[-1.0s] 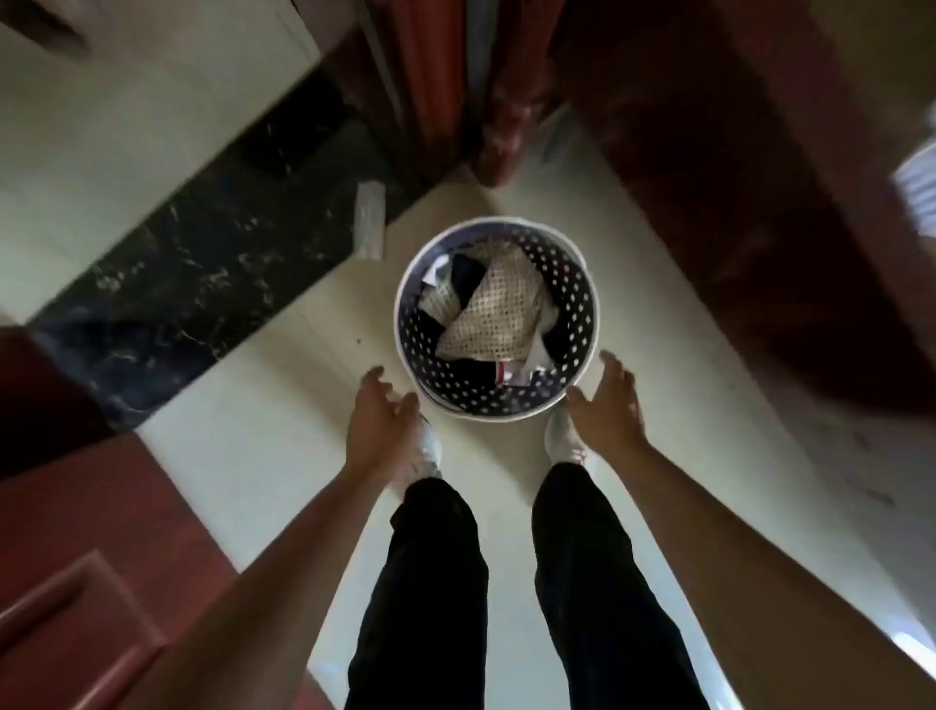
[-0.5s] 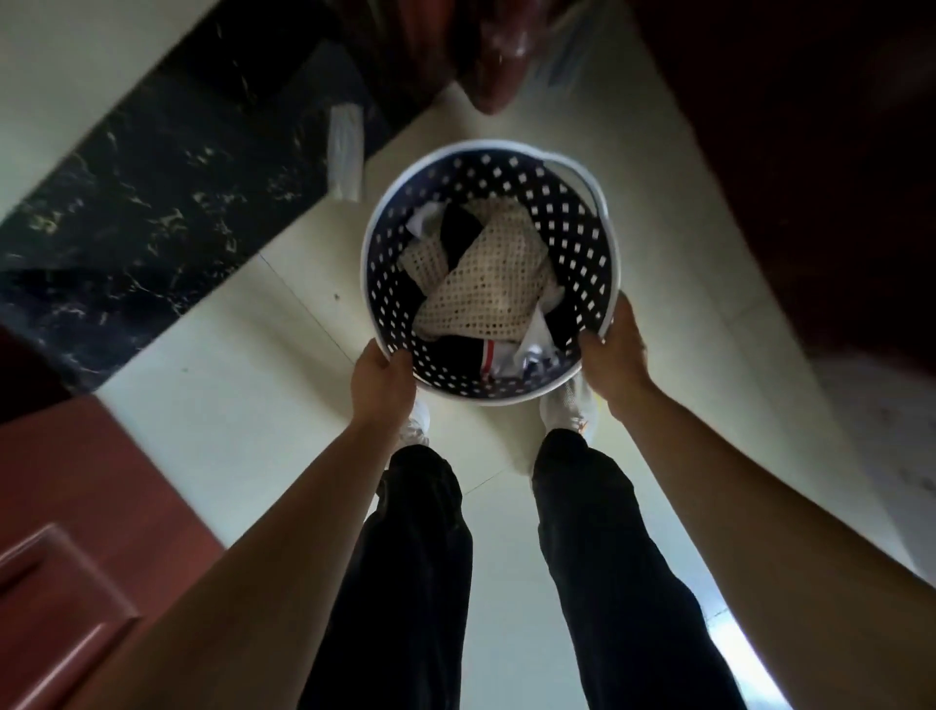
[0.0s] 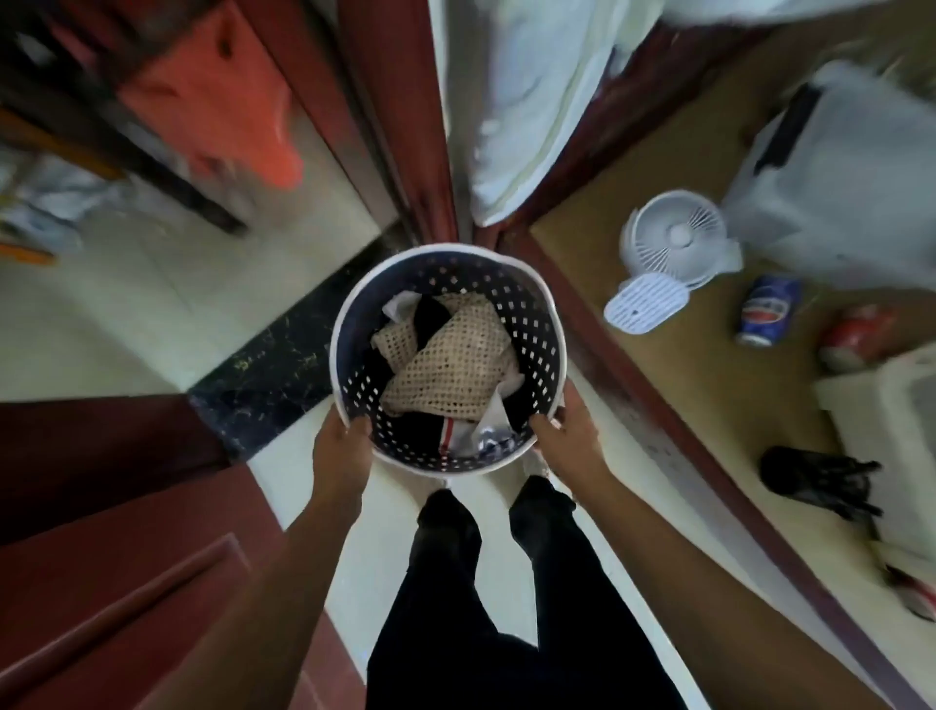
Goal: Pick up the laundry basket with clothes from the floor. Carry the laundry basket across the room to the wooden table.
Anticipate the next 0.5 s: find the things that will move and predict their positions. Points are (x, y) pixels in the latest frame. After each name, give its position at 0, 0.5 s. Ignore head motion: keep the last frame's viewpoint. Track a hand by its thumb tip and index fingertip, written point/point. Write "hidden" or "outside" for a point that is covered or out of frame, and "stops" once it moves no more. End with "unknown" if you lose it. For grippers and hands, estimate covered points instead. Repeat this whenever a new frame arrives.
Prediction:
left hand: (372, 427)/(376, 404) (299, 461)/(311, 361)
right hand: (530, 417)/(545, 371) (577, 493)/(618, 431)

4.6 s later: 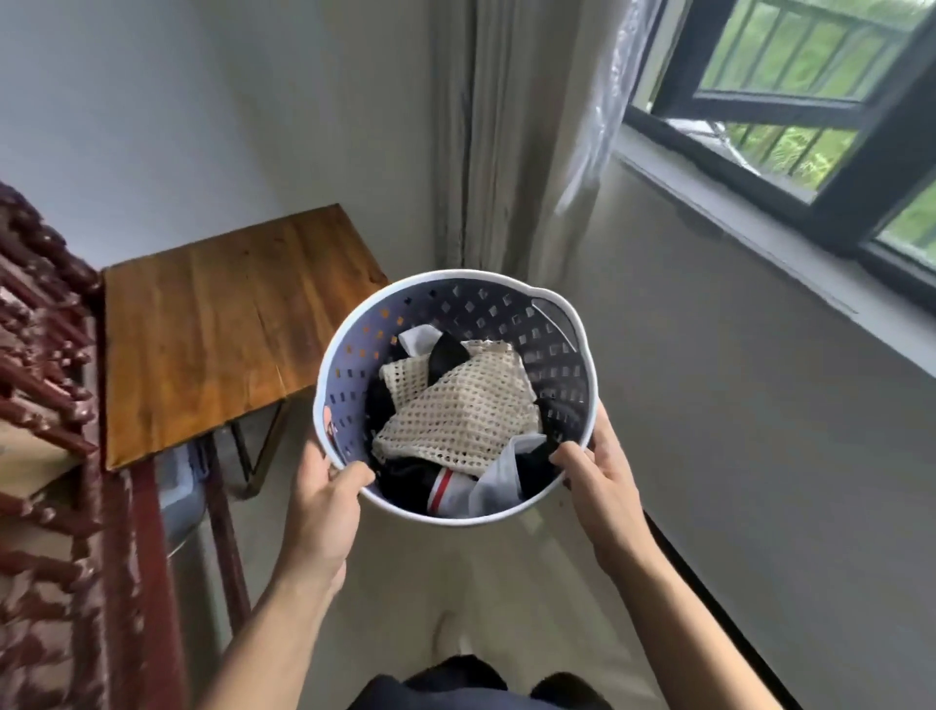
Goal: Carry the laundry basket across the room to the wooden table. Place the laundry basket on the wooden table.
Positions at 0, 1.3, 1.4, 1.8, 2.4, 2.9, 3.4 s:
perforated laundry basket with clothes: (456, 397) (169, 234) (175, 228) (205, 234) (206, 239) (135, 209) (121, 208)
left hand: (372, 467)/(364, 420) (125, 269)/(115, 239) (130, 264)/(119, 233) (154, 272)/(142, 259) (175, 283)/(160, 277) (103, 257)/(89, 253) (94, 248)/(62, 253)
right hand: (558, 459)/(550, 389) (243, 244)/(233, 227) (242, 242)/(238, 227) (255, 256)/(255, 233) (261, 236)/(265, 225) (192, 212)/(199, 198) (160, 206)/(190, 188)

